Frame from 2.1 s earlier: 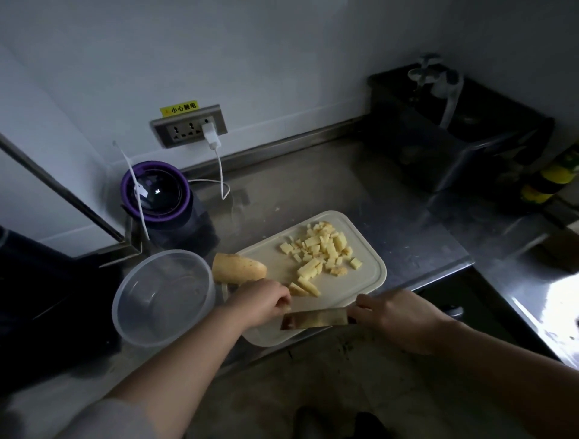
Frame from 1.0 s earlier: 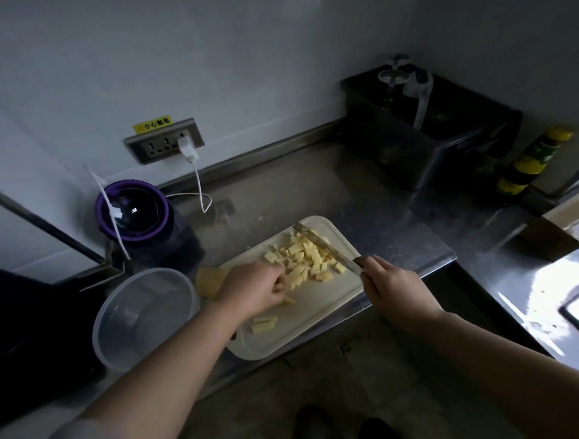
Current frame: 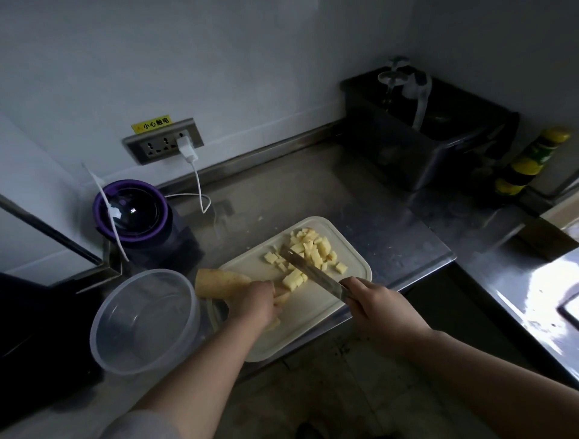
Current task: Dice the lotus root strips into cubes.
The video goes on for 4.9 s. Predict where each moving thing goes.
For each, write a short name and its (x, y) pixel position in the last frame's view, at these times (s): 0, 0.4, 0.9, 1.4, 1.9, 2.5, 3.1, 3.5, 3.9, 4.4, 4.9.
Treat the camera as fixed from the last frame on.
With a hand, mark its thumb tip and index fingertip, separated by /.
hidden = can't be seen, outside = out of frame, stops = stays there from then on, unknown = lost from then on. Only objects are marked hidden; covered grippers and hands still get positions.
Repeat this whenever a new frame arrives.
kitchen knife: (331, 285) (302, 302) (300, 310) (300, 309) (327, 278) (312, 293) (309, 306) (305, 309) (309, 302) (318, 291) (313, 299)
bunch of lotus root strips: (280, 298) (277, 301) (276, 302) (276, 298) (286, 277) hidden hidden hidden hidden hidden hidden
bunch of lotus root strips: (274, 324) (274, 324) (274, 324) (274, 324) (274, 324) (269, 325) (275, 304) (274, 305) (279, 296) stops
left hand: (280, 301)/(275, 297) (278, 298)/(274, 295) (278, 297)/(272, 299) (274, 299)/(271, 294) (281, 272)/(277, 265) (262, 334)/(268, 309) (274, 309)/(269, 290) (272, 307)/(268, 295) (275, 300)/(275, 293) (277, 293)/(273, 287) (282, 299)/(274, 288)
right hand: (345, 292)/(333, 277) (319, 319)/(307, 296) (316, 328)/(303, 300) (314, 330)/(305, 304) (338, 295)/(326, 265) (330, 308)/(317, 286) (324, 322)/(312, 301) (321, 329)/(309, 305) (323, 321)/(312, 298) (335, 308)/(321, 281) (331, 314)/(318, 293)

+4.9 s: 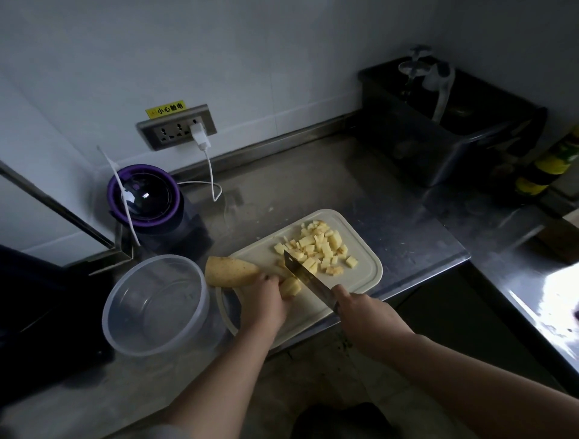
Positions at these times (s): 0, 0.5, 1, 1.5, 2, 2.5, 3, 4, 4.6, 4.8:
kitchen knife: (323, 291) (322, 293) (320, 293) (315, 302) (310, 302) (315, 299) (313, 301) (308, 305) (319, 293) (336, 273)
bunch of lotus root strips: (289, 287) (291, 289) (291, 290) (288, 291) (288, 290) (287, 292) (286, 293) (284, 294) (287, 289) (292, 275)
left hand: (291, 290)/(283, 279) (291, 290)/(285, 276) (292, 291)/(287, 281) (287, 292)/(282, 283) (286, 288)/(279, 283) (286, 291)/(281, 280) (282, 290)/(280, 280) (280, 291)/(275, 284) (284, 286)/(281, 275) (287, 275)/(284, 259)
right hand: (340, 308)/(328, 286) (339, 309)/(326, 285) (337, 309)/(323, 284) (332, 321)/(319, 293) (327, 326)/(314, 296) (333, 320)/(320, 293) (328, 323)/(316, 296) (325, 329)/(312, 299) (337, 312)/(324, 285) (352, 295)/(340, 265)

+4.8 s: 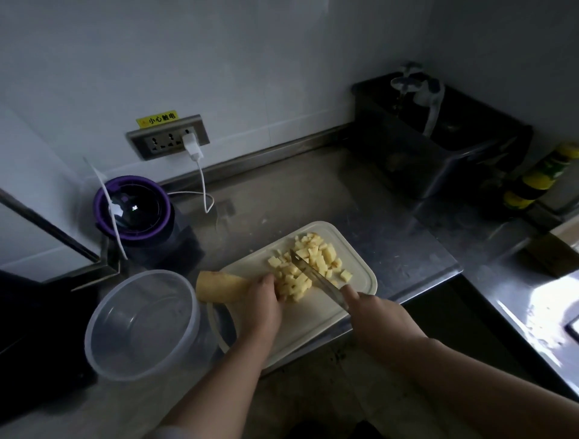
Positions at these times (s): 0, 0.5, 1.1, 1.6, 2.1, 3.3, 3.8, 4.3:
kitchen knife: (331, 289) (336, 276) (343, 292) (318, 294) (312, 283) (332, 270) (331, 259) (347, 256)
large uncut lotus root chunk: (223, 288) (223, 288) (223, 288) (225, 289) (237, 301) (272, 314) (277, 316) (277, 318)
pile of diced lotus root: (308, 263) (308, 263) (310, 264) (309, 260) (306, 254) (305, 248) (312, 260) (312, 260)
left hand: (281, 290)/(278, 273) (269, 254)/(280, 250) (272, 241)/(289, 234) (224, 272)/(236, 250) (236, 301)/(244, 285) (264, 312)/(277, 297) (276, 307)/(279, 279) (300, 259)/(314, 251)
right hand: (348, 311)/(335, 280) (365, 290)/(343, 263) (363, 296)/(340, 283) (337, 289)/(327, 291) (330, 276)/(319, 276) (347, 261)/(339, 264) (352, 266)/(335, 253) (350, 258)/(333, 240)

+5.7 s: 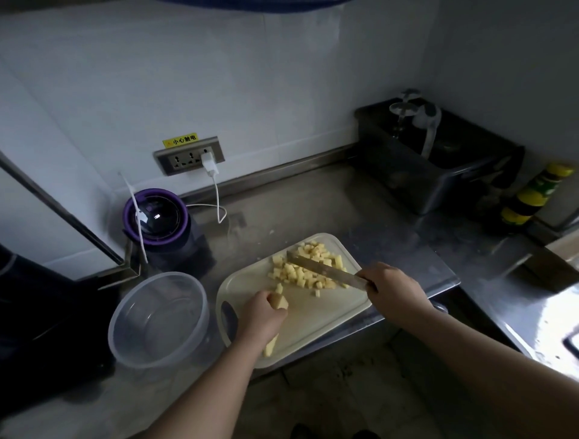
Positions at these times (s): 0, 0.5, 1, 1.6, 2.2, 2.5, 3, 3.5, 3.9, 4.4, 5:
kitchen knife: (346, 277) (312, 302) (337, 276) (317, 295) (302, 309) (299, 308) (295, 307) (304, 316) (304, 300) (322, 289) (345, 281)
large uncut lotus root chunk: (273, 321) (265, 322) (272, 302) (271, 314) (273, 314) (276, 313) (277, 311) (273, 308) (272, 310) (272, 316) (272, 316)
lotus root slice: hidden hidden hidden hidden hidden hidden hidden (288, 297) (288, 297) (287, 297) (301, 310)
left hand: (283, 306)/(276, 291) (269, 328)/(269, 298) (275, 310)/(275, 284) (277, 320)/(263, 293) (274, 317)/(264, 293) (274, 316)/(265, 294) (273, 317)/(263, 297) (269, 312)/(267, 290) (273, 313)/(265, 290) (281, 297)/(282, 278) (300, 283)/(300, 277)
right hand: (366, 278)/(351, 273) (335, 304)/(325, 305) (357, 282)/(345, 275) (333, 304)/(322, 291) (320, 327)/(307, 301) (318, 331)/(306, 302) (315, 335)/(304, 305) (316, 341)/(306, 311) (320, 324)/(309, 296) (337, 309)/(327, 283) (361, 302)/(350, 274)

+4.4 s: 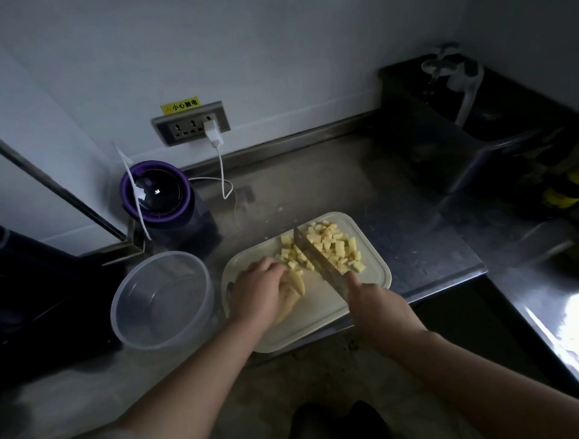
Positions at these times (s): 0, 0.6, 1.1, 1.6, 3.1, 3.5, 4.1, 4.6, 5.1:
kitchen knife: (334, 276) (359, 268) (353, 291) (350, 311) (370, 326) (391, 307) (400, 291) (377, 308) (372, 313)
lotus root slice: (295, 281) (310, 294) (322, 304) (324, 305) (323, 300) (325, 301) (335, 304) stops
left hand: (288, 281)/(291, 261) (310, 267)/(310, 260) (322, 294)/(317, 291) (324, 296)/(320, 303) (319, 300)/(315, 302) (315, 298)/(314, 300) (339, 293)/(329, 278) (331, 307)/(323, 300) (329, 304)/(326, 296)
right hand: (349, 298)/(339, 270) (376, 291)/(365, 260) (372, 315)/(363, 293) (378, 337)/(358, 304) (393, 351)/(379, 327) (411, 314)/(401, 308) (422, 300)/(414, 292) (404, 319)/(384, 299) (400, 323)/(379, 301)

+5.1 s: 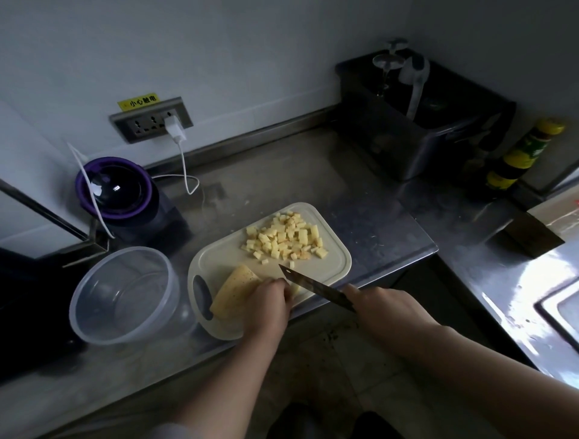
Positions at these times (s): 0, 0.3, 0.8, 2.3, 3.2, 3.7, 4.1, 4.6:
kitchen knife: (329, 293) (328, 296) (329, 296) (326, 293) (288, 272) (273, 269) (263, 279) (271, 263)
large uncut lotus root chunk: (233, 292) (233, 292) (233, 292) (246, 288) (245, 286) (244, 287) (245, 288) (237, 290)
lotus root slice: (293, 289) (292, 289) (292, 287) (295, 269) hidden hidden hidden hidden
left hand: (292, 289)/(289, 283) (288, 289)/(288, 281) (285, 293)/(282, 288) (247, 264)/(249, 253) (253, 293)/(239, 266) (247, 280)/(240, 266) (248, 280)/(238, 271) (216, 253)/(219, 238)
right hand: (354, 300)/(336, 282) (349, 303)/(333, 284) (351, 306)/(335, 289) (345, 299)/(333, 291) (304, 285)/(295, 267) (295, 289)/(280, 260) (283, 304)/(272, 272) (299, 290)/(282, 256)

